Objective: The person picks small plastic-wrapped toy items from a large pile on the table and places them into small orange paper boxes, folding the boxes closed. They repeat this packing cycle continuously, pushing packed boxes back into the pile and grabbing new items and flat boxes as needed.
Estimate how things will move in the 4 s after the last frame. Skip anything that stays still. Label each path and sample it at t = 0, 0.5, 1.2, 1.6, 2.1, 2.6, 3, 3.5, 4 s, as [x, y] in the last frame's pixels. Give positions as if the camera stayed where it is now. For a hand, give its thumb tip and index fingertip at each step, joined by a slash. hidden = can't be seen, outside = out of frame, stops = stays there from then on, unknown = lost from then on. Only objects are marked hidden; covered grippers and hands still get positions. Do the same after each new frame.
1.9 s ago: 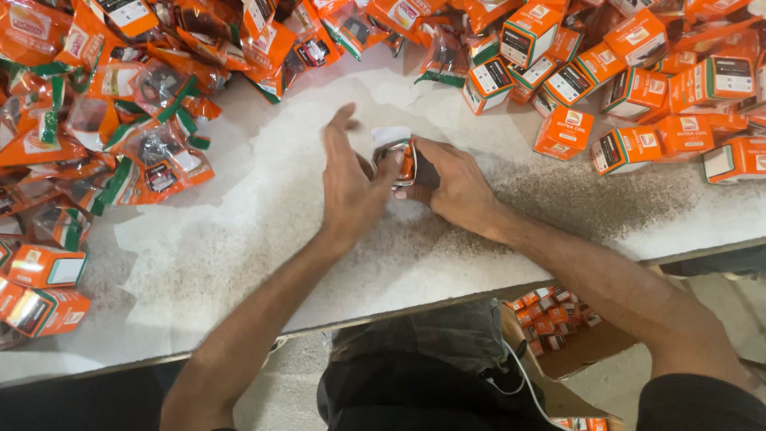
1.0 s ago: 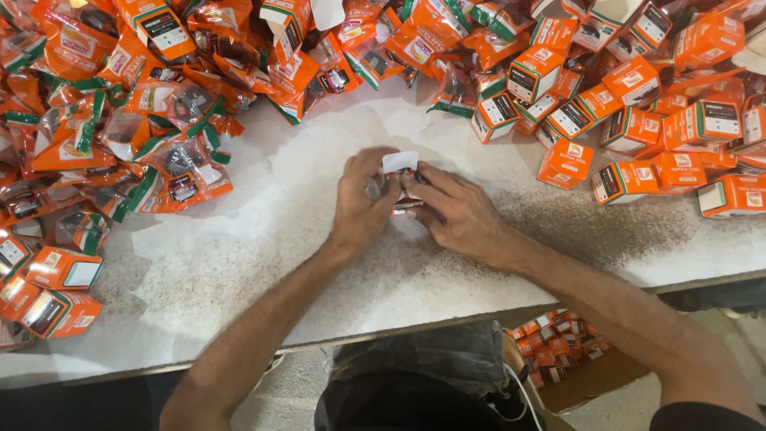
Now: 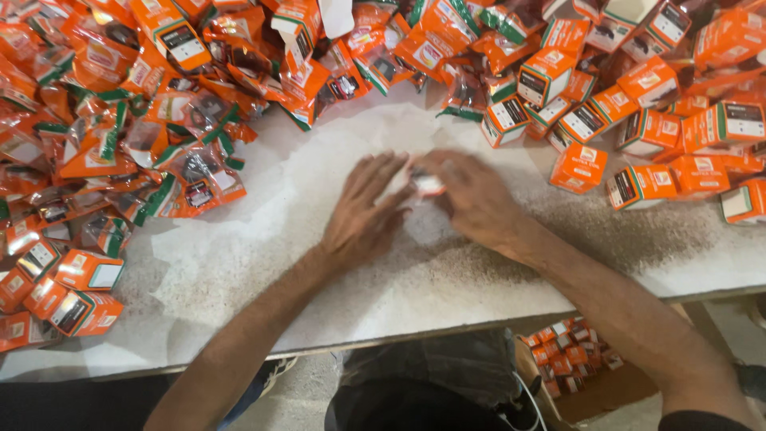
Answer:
small orange paper box: [426, 180] [529, 18] stops
small orange paper box: [297, 29] [418, 152] [422, 191] [426, 198] [409, 190] [409, 190] [413, 197] [415, 198] [520, 36]
small orange paper box: hidden [340, 3] [340, 3] [340, 3] [340, 3] [340, 3] [340, 3] [340, 3] outside
toy in orange plastic packet: [303, 90] [303, 90] [343, 174] [416, 201] [408, 189] hidden hidden hidden hidden
left hand: [403, 211]/[411, 186] [407, 146]/[410, 133] [346, 182]/[336, 180] [405, 216]/[411, 185] [409, 179]/[403, 175] [393, 180]/[396, 179] [410, 216]/[407, 193] [395, 220]/[402, 211] outside
right hand: [432, 197]/[417, 158] [430, 194]/[450, 132] [415, 219]/[421, 172] [422, 219]/[419, 181] [415, 220]/[428, 166] [419, 218]/[416, 184] [419, 217]/[434, 182] [414, 224]/[416, 174] [431, 172]/[464, 104]

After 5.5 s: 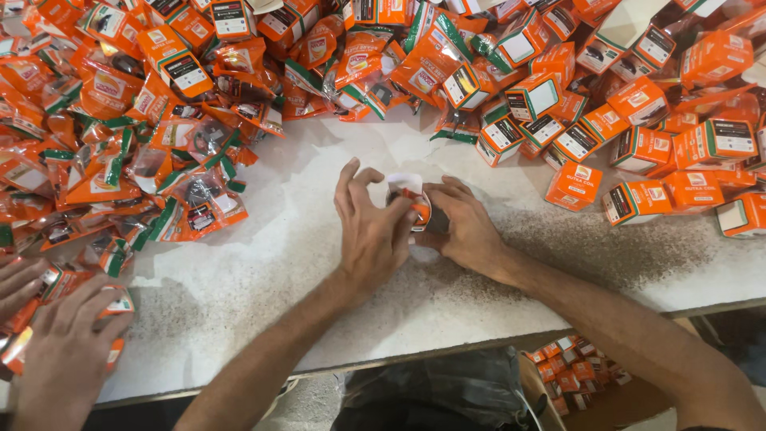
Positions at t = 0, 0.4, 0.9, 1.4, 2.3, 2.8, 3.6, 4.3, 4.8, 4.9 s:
small orange paper box: [415, 208] [416, 209] [424, 198] [441, 200] [431, 197] [478, 114] hidden hidden hidden hidden
small orange paper box: hidden hidden hidden hidden hidden hidden hidden [549, 72] [550, 66] [539, 129]
toy in orange plastic packet: [415, 210] [416, 205] [420, 193] hidden hidden hidden hidden hidden hidden hidden
small orange paper box: [742, 214] [742, 214] [742, 214] [742, 214] [742, 214] [742, 214] [742, 214] outside hidden hidden
small orange paper box: [499, 140] [499, 140] [499, 140] [499, 140] [499, 140] [520, 149] [556, 164] hidden hidden hidden
left hand: [410, 216]/[409, 202] [415, 206]/[406, 193] [413, 190]/[422, 182] [433, 197]/[439, 176] [420, 223]/[426, 198] [393, 222]/[394, 190] [563, 197]/[551, 142] [678, 148]/[676, 97] [515, 97]/[543, 62] [486, 166]/[524, 127]
right hand: [414, 242]/[413, 194] [419, 237]/[428, 189] [452, 221]/[435, 184] [455, 214]/[453, 178] [452, 211]/[441, 164] [444, 191]/[447, 154] [541, 213]/[556, 183] [652, 208]/[706, 151] [622, 147]/[543, 142] [547, 144]/[531, 133]

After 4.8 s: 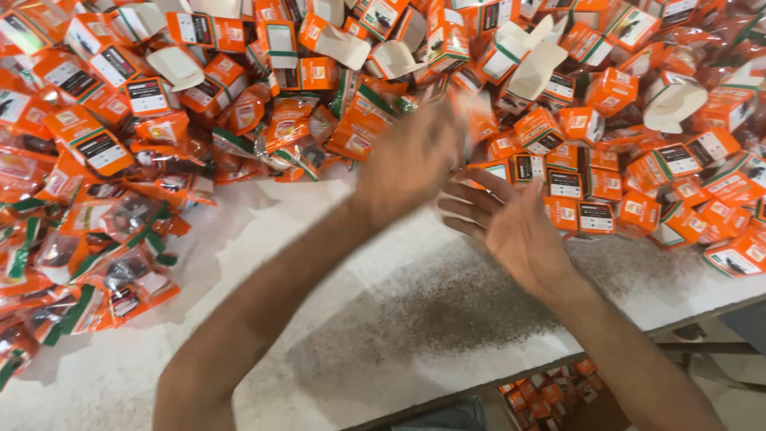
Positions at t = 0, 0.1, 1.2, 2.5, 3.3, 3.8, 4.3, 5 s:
small orange paper box: [472, 116] [471, 172] [350, 250] [343, 259] [351, 261] [452, 212] stops
small orange paper box: hidden hidden hidden hidden [253, 248] [333, 232] [360, 245] [354, 245]
toy in orange plastic packet: hidden hidden [300, 124] [300, 124] [300, 124] [300, 124] [317, 174] [341, 249]
left hand: [443, 148]/[461, 118] [425, 212]/[452, 177] [346, 279]/[335, 245] [341, 251]/[342, 250] [355, 295]/[349, 278] [334, 231]/[328, 214] [318, 116]/[307, 79] [345, 256]/[342, 237]
right hand: [535, 194]/[470, 190] [476, 189]/[463, 177] [360, 280]/[350, 246] [366, 275]/[347, 250] [360, 279]/[344, 240] [343, 302]/[350, 218] [359, 268]/[356, 223] [368, 271]/[360, 231]

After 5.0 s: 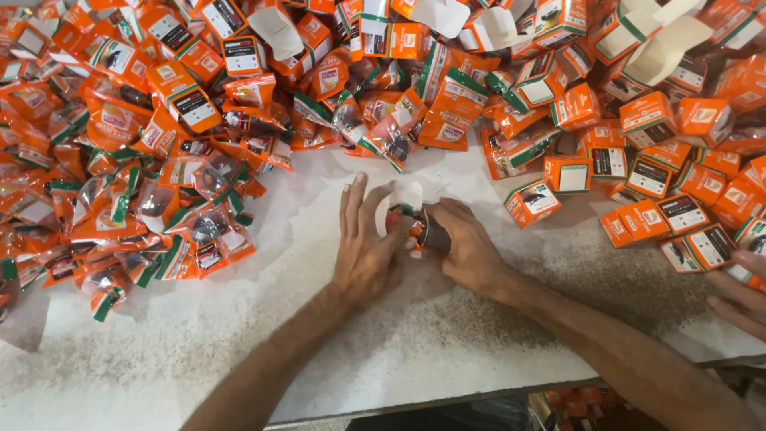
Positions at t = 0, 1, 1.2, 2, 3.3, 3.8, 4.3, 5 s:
small orange paper box: [415, 225] [411, 226] [415, 227] [523, 146] [576, 201] stops
small orange paper box: [429, 10] [429, 10] [429, 10] [429, 10] [423, 223] [421, 221] [413, 222] [411, 227]
toy in orange plastic packet: [395, 129] [395, 129] [395, 129] [395, 129] [369, 208] [412, 217] [412, 223] hidden
left hand: [407, 235]/[408, 216] [401, 214]/[399, 208] [402, 246]/[412, 219] [384, 142]/[383, 124] [381, 224]/[359, 191] [409, 229]/[409, 214] [410, 211]/[409, 202] [384, 224]/[399, 213]
right hand: [425, 252]/[422, 211] [423, 246]/[423, 224] [428, 246]/[432, 216] [475, 181]/[499, 144] [417, 251]/[425, 207] [416, 253]/[415, 209] [413, 253]/[420, 201] [430, 251]/[415, 217]

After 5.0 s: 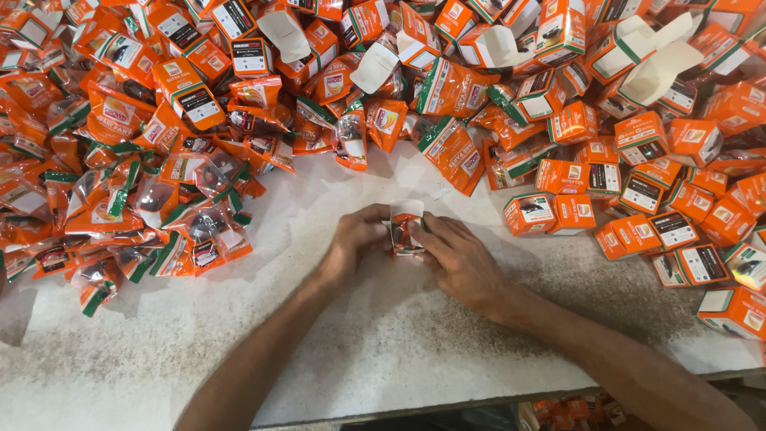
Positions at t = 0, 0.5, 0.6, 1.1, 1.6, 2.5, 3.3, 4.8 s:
small orange paper box: [408, 233] [414, 236] [418, 237] [418, 238] [429, 236] [527, 228] stops
small orange paper box: [415, 38] [415, 38] [415, 38] [415, 38] [415, 38] [415, 38] [439, 223] [405, 224]
toy in orange plastic packet: [454, 153] [454, 153] [454, 153] [454, 153] [454, 153] [454, 153] [376, 197] [405, 225]
left hand: [381, 229]/[397, 220] [408, 267]/[415, 236] [401, 255]/[416, 231] [408, 259]/[410, 244] [390, 274]/[405, 251] [497, 74]/[508, 40] [382, 207]/[380, 179] [398, 216]/[401, 208]
right hand: [426, 259]/[412, 224] [422, 257]/[433, 223] [421, 255]/[435, 221] [419, 257]/[430, 224] [420, 250]/[426, 205] [487, 230]/[532, 176] [432, 249]/[440, 207] [413, 250]/[416, 224]

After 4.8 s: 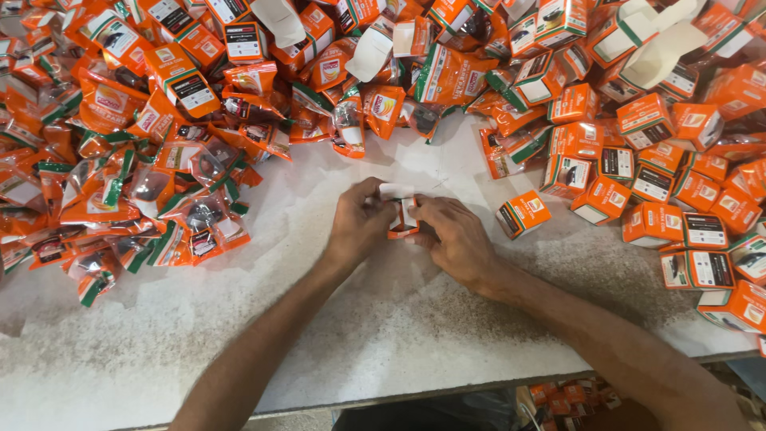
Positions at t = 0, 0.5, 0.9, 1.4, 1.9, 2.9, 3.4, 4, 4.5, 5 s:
small orange paper box: [403, 213] [411, 218] [572, 107] stops
small orange paper box: [412, 37] [412, 37] [412, 37] [456, 180] [415, 201] [415, 204] [410, 201] [413, 209] [419, 213] [420, 208]
toy in orange plastic packet: [348, 125] [348, 125] [348, 125] [348, 125] [362, 155] [410, 201] [409, 200] hidden hidden hidden
left hand: [397, 205]/[399, 197] [407, 239]/[405, 220] [395, 136]/[393, 96] [453, 176]/[450, 143] [365, 161]/[358, 144] [413, 210]/[410, 196] [413, 198]/[400, 192] [402, 200]/[407, 185] [408, 225]/[411, 212] [389, 217]/[395, 190]
right hand: [412, 239]/[415, 213] [409, 239]/[415, 204] [471, 165]/[506, 122] [456, 202]/[471, 143] [417, 230]/[442, 173] [417, 236]/[423, 185] [419, 236]/[425, 185] [421, 237]/[423, 205] [419, 234]/[427, 195] [427, 220]/[424, 178]

